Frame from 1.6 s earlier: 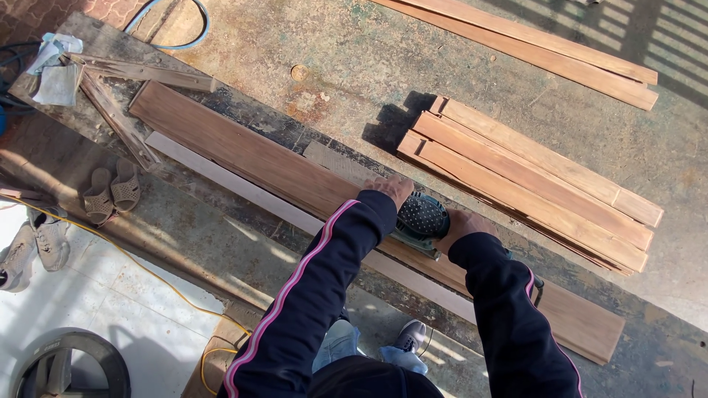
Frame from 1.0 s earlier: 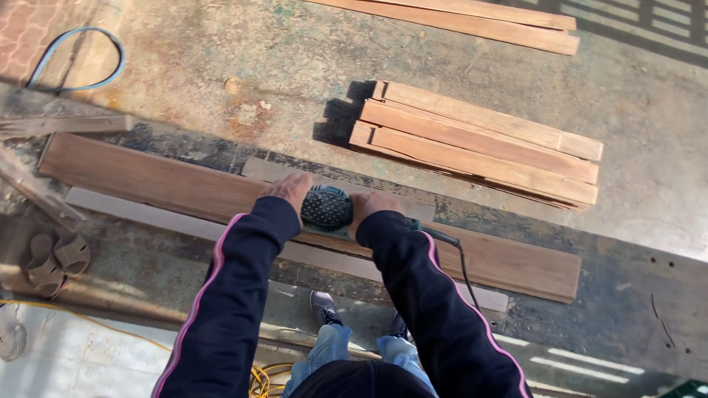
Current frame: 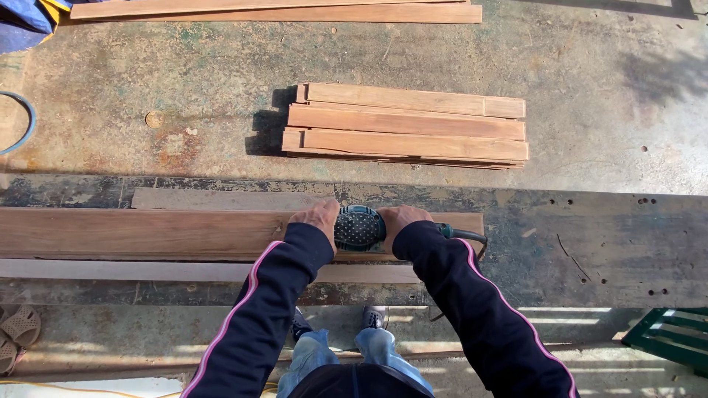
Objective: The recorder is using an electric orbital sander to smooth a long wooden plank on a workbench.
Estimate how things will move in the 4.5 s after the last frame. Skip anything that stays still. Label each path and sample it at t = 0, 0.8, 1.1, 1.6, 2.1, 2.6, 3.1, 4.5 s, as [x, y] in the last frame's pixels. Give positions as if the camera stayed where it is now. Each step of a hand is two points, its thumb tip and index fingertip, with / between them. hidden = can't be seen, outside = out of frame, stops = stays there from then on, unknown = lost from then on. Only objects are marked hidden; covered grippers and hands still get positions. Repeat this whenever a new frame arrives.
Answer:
teal and black electric sander: [360, 229] [492, 226] [518, 233] [477, 229] [457, 229] [417, 225] [370, 225] [477, 241]
left hand: [327, 236]/[331, 212] [465, 210]/[464, 202] [489, 219]/[485, 210] [448, 224]/[445, 209] [428, 221]/[426, 210] [388, 216]/[387, 205] [340, 223]/[340, 206] [444, 235]/[439, 221]
right hand: [388, 242]/[377, 224] [509, 250]/[507, 224] [534, 256]/[527, 230] [495, 253]/[489, 225] [473, 251]/[470, 225] [435, 247]/[429, 218] [389, 247]/[386, 220] [491, 263]/[493, 239]

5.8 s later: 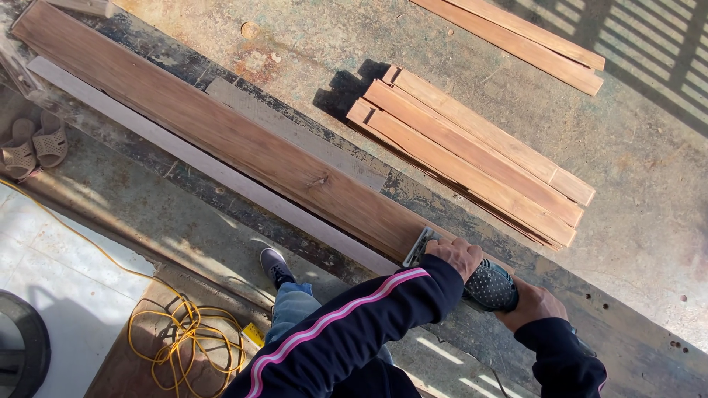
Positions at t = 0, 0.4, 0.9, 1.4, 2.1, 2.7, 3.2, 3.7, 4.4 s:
teal and black electric sander: [487, 285] [464, 270] [425, 246] [408, 235] [349, 206] [347, 212] [422, 247] [510, 298] [519, 301]
left hand: [462, 262]/[465, 251] [441, 247]/[445, 238] [397, 230]/[405, 216] [377, 228]/[390, 205] [315, 201]/[331, 175] [313, 208]/[328, 181] [395, 230]/[402, 215] [486, 275]/[486, 265] [494, 277]/[495, 266]
right hand: [495, 314]/[499, 278] [467, 298]/[476, 258] [435, 275]/[438, 237] [419, 260]/[422, 229] [360, 231]/[370, 208] [357, 234]/[368, 215] [431, 272]/[435, 244] [517, 326]/[522, 289] [527, 329]/[531, 291]

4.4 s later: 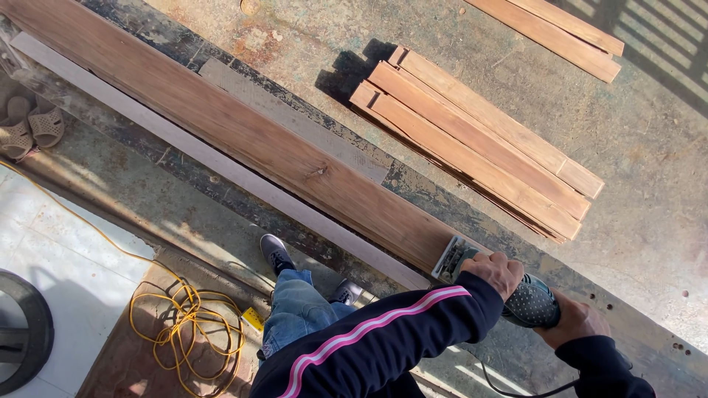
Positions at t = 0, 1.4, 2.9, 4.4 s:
teal and black electric sander: [527, 301] [501, 284] [347, 191] [501, 276]
left hand: [503, 276]/[504, 265] [474, 260]/[477, 250] [315, 187]/[332, 162] [465, 265]/[480, 245]
right hand: [533, 329]/[539, 291] [510, 310]/[511, 269] [362, 215]/[371, 192] [514, 304]/[518, 273]

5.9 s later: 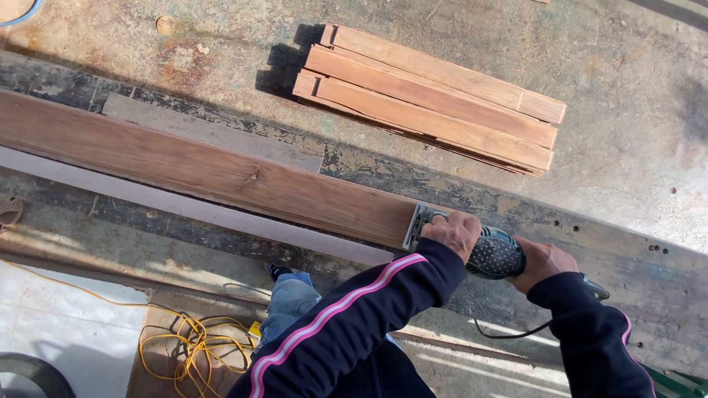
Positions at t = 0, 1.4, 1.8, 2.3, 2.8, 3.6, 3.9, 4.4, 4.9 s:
teal and black electric sander: [491, 252] [324, 227] [383, 243] [472, 264] [438, 264] [348, 237] [319, 228] [248, 203] [168, 180]
left hand: [462, 232]/[462, 224] [292, 227]/[297, 200] [349, 247]/[356, 218] [444, 246]/[444, 235] [412, 246]/[411, 233] [320, 221]/[320, 210] [291, 216]/[294, 199] [219, 207]/[221, 177] [138, 181]/[140, 154]
right hand: [505, 273]/[505, 247] [344, 247]/[346, 221] [400, 266]/[400, 229] [486, 292]/[485, 250] [451, 290]/[450, 250] [359, 258]/[364, 227] [333, 248]/[337, 217] [263, 221]/[271, 197] [184, 198]/[193, 174]

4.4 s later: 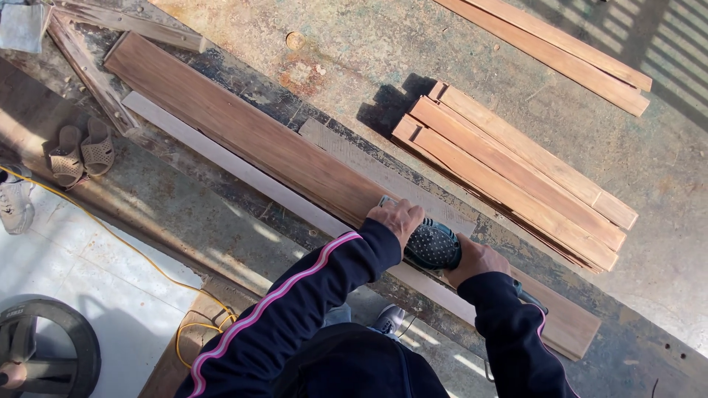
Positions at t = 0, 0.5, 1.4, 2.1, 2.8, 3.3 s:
teal and black electric sander: [431, 245] [368, 206] [431, 236] [422, 232] [312, 157] [294, 151]
left hand: [398, 240]/[413, 215] [336, 199]/[350, 177] [400, 226]/[414, 201] [395, 214]/[405, 198] [281, 153]/[297, 128] [264, 146]/[277, 122]
right hand: [445, 267]/[451, 245] [383, 227]/[391, 206] [439, 259]/[447, 235] [430, 256]/[440, 234] [320, 179]/[333, 162] [304, 170]/[315, 156]

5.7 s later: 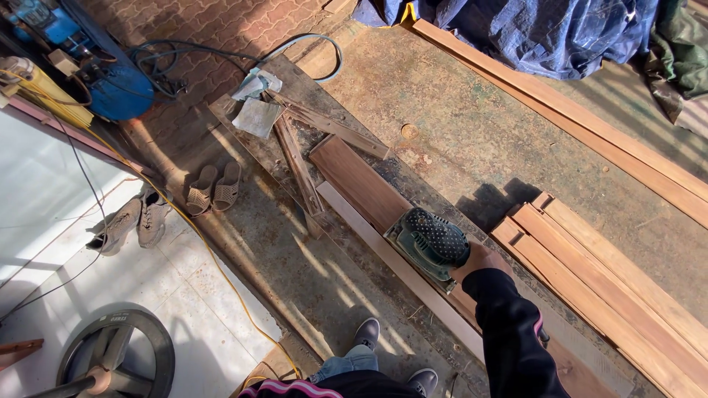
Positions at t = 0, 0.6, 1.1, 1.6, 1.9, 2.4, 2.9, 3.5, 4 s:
teal and black electric sander: [434, 242] [450, 246] [450, 233] [455, 238] [481, 271] [517, 335] [503, 310] [498, 293] [585, 369]
left hand: outside/[557, 384] [472, 221]/[454, 210] [470, 208]/[450, 203] [472, 213]/[449, 208] [503, 249]/[482, 240] [539, 333]/[521, 302] [515, 328]/[510, 279] [519, 287]/[509, 267] [612, 363]/[592, 339]
right hand: [452, 273]/[461, 251] [451, 270]/[462, 253] [450, 257]/[466, 244] [453, 264]/[467, 249] [479, 299]/[496, 286] [510, 362]/[530, 352] [502, 331]/[516, 318] [511, 318]/[511, 304] [590, 395]/[591, 373]

